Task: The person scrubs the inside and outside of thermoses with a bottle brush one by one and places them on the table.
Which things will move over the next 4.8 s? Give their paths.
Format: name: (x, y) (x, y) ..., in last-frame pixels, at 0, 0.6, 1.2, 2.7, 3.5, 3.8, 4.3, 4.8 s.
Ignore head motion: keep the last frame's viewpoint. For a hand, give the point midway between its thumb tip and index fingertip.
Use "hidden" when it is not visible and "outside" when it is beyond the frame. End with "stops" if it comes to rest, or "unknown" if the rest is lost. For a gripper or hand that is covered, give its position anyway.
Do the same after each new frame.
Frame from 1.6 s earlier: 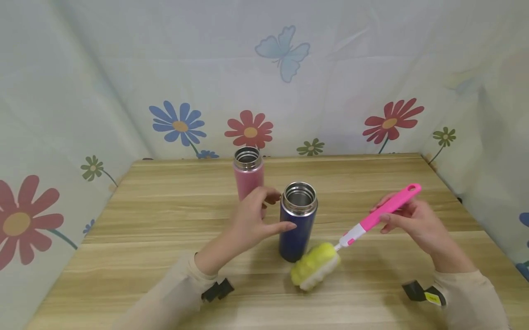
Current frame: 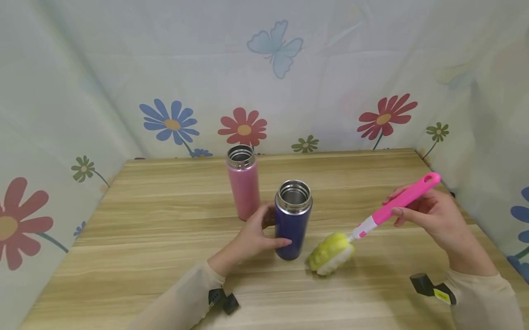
blue thermos: (291, 224) (293, 212) (294, 198) (296, 177) stops
pink bottle brush with yellow sponge: (372, 222) (373, 221) (385, 215) (365, 226) (365, 230) (382, 227) (397, 226) (387, 221)
left hand: (281, 221) (283, 210) (283, 193) (283, 167) stops
right hand: (383, 205) (384, 202) (398, 196) (385, 217) (380, 222) (398, 220) (416, 214) (411, 209)

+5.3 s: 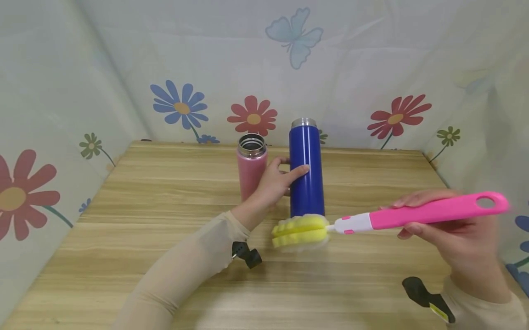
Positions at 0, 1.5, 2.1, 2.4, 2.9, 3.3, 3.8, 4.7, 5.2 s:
blue thermos: (307, 172) (304, 171) (306, 169) (310, 169) (319, 171) stops
pink bottle brush with yellow sponge: (377, 220) (387, 216) (392, 208) (388, 208) (386, 207) (383, 207) stops
left hand: (294, 162) (292, 162) (296, 164) (300, 166) (309, 169) (309, 172) (307, 176) (285, 190) (244, 182)
right hand: (398, 214) (402, 205) (400, 198) (396, 196) (390, 195) (385, 196) stops

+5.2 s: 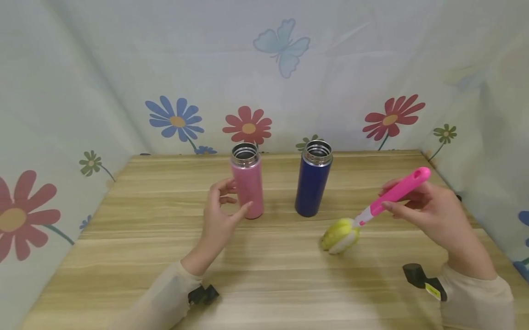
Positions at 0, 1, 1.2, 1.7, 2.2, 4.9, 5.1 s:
pink thermos: (249, 182) (248, 181) (248, 181) (254, 185) (276, 205) (290, 229) (290, 229)
left hand: (239, 191) (242, 179) (242, 179) (248, 182) (270, 200) (284, 221) (284, 220)

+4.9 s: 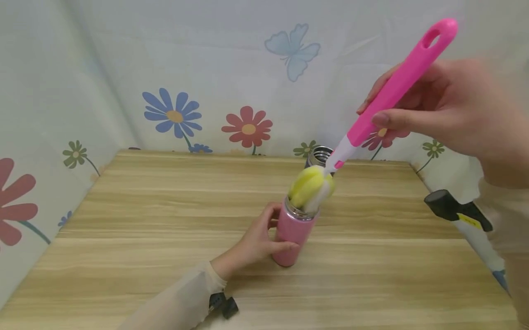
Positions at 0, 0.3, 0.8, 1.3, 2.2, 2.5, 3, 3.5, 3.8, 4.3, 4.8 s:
pink bottle brush with yellow sponge: hidden hidden (327, 165) (303, 205) (320, 171) (318, 168) (301, 203) (304, 201) (305, 197) (312, 180) (319, 168)

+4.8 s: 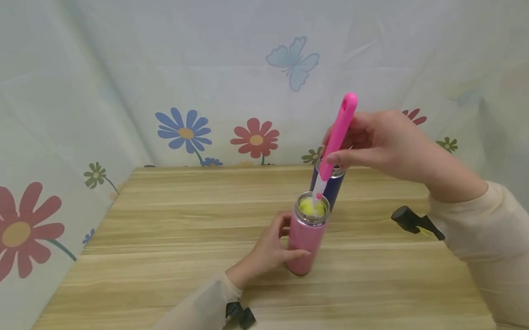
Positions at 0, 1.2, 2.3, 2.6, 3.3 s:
pink bottle brush with yellow sponge: (326, 172) (322, 198) (317, 196) (321, 186) (329, 167)
right hand: (320, 158) (320, 188) (313, 183) (318, 170) (326, 149)

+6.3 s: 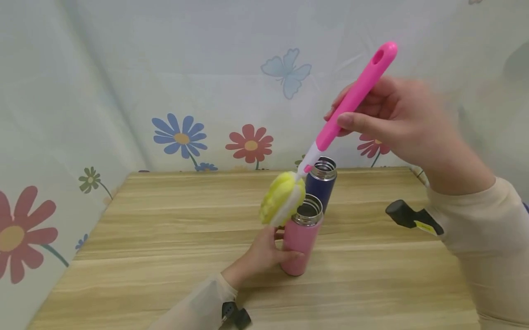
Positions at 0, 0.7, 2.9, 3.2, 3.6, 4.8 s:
pink bottle brush with yellow sponge: hidden (334, 128) hidden hidden (332, 133) (381, 137)

